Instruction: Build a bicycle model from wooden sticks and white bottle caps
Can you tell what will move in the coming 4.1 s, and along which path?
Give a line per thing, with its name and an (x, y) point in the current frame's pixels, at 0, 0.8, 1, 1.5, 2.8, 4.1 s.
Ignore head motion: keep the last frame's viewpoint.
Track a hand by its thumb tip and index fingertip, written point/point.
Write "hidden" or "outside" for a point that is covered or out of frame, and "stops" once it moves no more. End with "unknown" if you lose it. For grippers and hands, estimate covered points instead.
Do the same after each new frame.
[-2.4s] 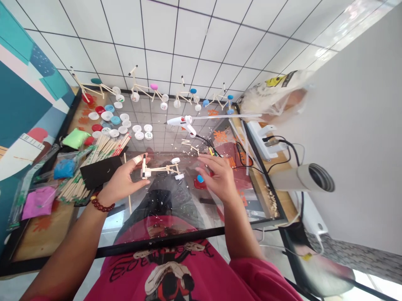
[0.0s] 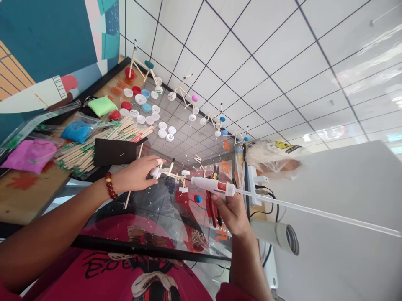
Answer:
white hot glue gun: (214, 186) (212, 190) (213, 188) (214, 190) (207, 135) (207, 135)
small blue clay seat: (199, 199) (199, 199) (199, 199) (199, 199) (199, 199) (189, 175)
left hand: (156, 179)/(166, 165) (156, 178)/(165, 166) (156, 178)/(165, 166) (156, 178)/(164, 166) (159, 176)/(164, 158) (170, 178)/(171, 162)
right hand: (213, 194)/(208, 188) (212, 198)/(208, 193) (212, 196)/(208, 193) (214, 196)/(208, 193) (213, 167)/(215, 162) (190, 180)/(191, 173)

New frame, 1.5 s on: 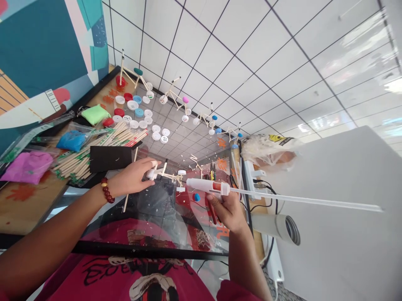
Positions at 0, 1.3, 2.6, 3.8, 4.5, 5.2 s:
white hot glue gun: (209, 186) (201, 134) stops
small blue clay seat: (197, 197) (197, 197) (185, 175) (180, 177) stops
left hand: (153, 180)/(160, 168) (155, 178)/(159, 160) (166, 178)/(166, 163) (168, 179)/(169, 170) (168, 175)/(167, 176) (169, 176)/(168, 177)
right hand: (208, 192)/(204, 190) (208, 165)/(209, 160) (185, 179)/(185, 172) (178, 182)/(181, 172) (179, 183)/(181, 172) (184, 179)/(182, 175)

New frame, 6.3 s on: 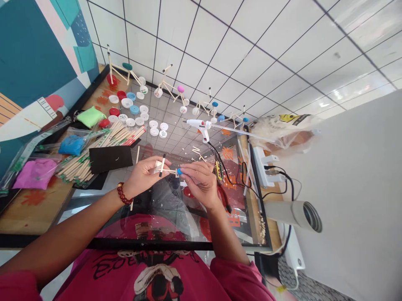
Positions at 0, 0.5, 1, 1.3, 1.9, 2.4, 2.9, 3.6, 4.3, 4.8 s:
right hand: (183, 175)/(179, 173) (185, 177)/(178, 173) (186, 177)/(178, 174) (185, 176)/(178, 174) (182, 180)/(184, 162) (177, 172)/(183, 167) (177, 172)/(179, 169) (177, 178)/(183, 164) (178, 171)/(182, 171) (175, 175)/(184, 164)

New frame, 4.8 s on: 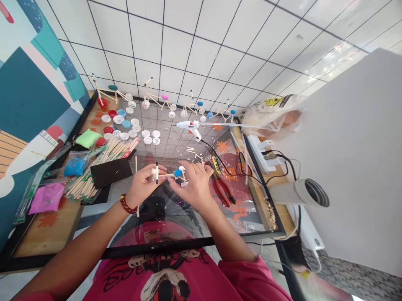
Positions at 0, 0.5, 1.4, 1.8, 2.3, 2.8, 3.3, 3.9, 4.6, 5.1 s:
left hand: (167, 177)/(167, 176) (166, 177)/(167, 176) (167, 177)/(168, 176) (167, 177)/(168, 176) (166, 175)/(166, 174) (167, 178)/(167, 169) (167, 175)/(166, 173) (167, 174)/(166, 173) (168, 175)/(168, 172) (159, 190)/(156, 155)
right hand: (172, 177)/(178, 165) (176, 177)/(174, 172) (177, 178)/(175, 175) (177, 181)/(173, 168) (178, 180)/(177, 167) (174, 179)/(175, 165) (172, 176)/(173, 173) (171, 180)/(171, 165) (175, 184)/(177, 162) (188, 195)/(188, 158)

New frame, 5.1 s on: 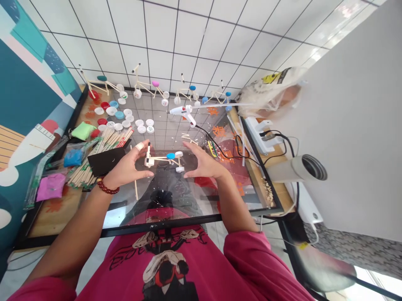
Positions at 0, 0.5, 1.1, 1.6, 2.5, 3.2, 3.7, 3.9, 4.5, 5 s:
wooden stick bicycle model with white cap wheels: (164, 160) (163, 158) (160, 152) (139, 107) (143, 101) stops
small blue clay seat: (171, 156) (170, 154) (167, 147) (145, 99) (149, 97) stops
left hand: (154, 173)/(150, 141) (154, 167)/(152, 147) (154, 161)/(149, 143) (132, 116)/(127, 102) (138, 107)/(133, 99) (129, 109)/(134, 105) (139, 101)/(144, 91) (139, 102)/(145, 92) (142, 104)/(146, 93) (139, 103)/(141, 91)
right hand: (184, 177)/(182, 142) (180, 175)/(178, 144) (177, 170)/(178, 138) (159, 126)/(151, 94) (158, 117)/(152, 100) (161, 121)/(152, 114) (152, 106)/(152, 94) (148, 103)/(151, 90) (147, 97)/(146, 94) (147, 99)/(149, 93)

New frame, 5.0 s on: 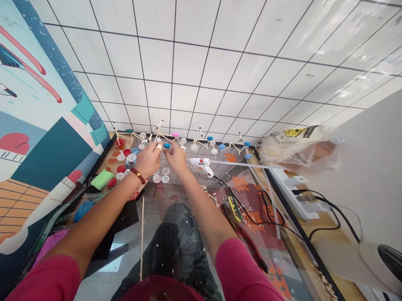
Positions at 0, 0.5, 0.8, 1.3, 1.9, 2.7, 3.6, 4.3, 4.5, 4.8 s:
left hand: (158, 154)/(162, 143) (160, 150)/(160, 145) (163, 146)/(165, 143) (163, 147)/(166, 146) (162, 146)/(166, 146) (164, 157)/(164, 149) (166, 156)/(165, 148) (166, 157)/(166, 148) (162, 156)/(161, 148) (146, 150)/(147, 143)
right hand: (166, 149)/(168, 142) (168, 159)/(172, 148) (169, 152)/(171, 143) (169, 149)/(165, 144) (169, 149)/(166, 144) (169, 152)/(168, 142) (169, 150)/(165, 143) (168, 151)/(168, 142) (171, 153)/(171, 142) (173, 160)/(172, 150)

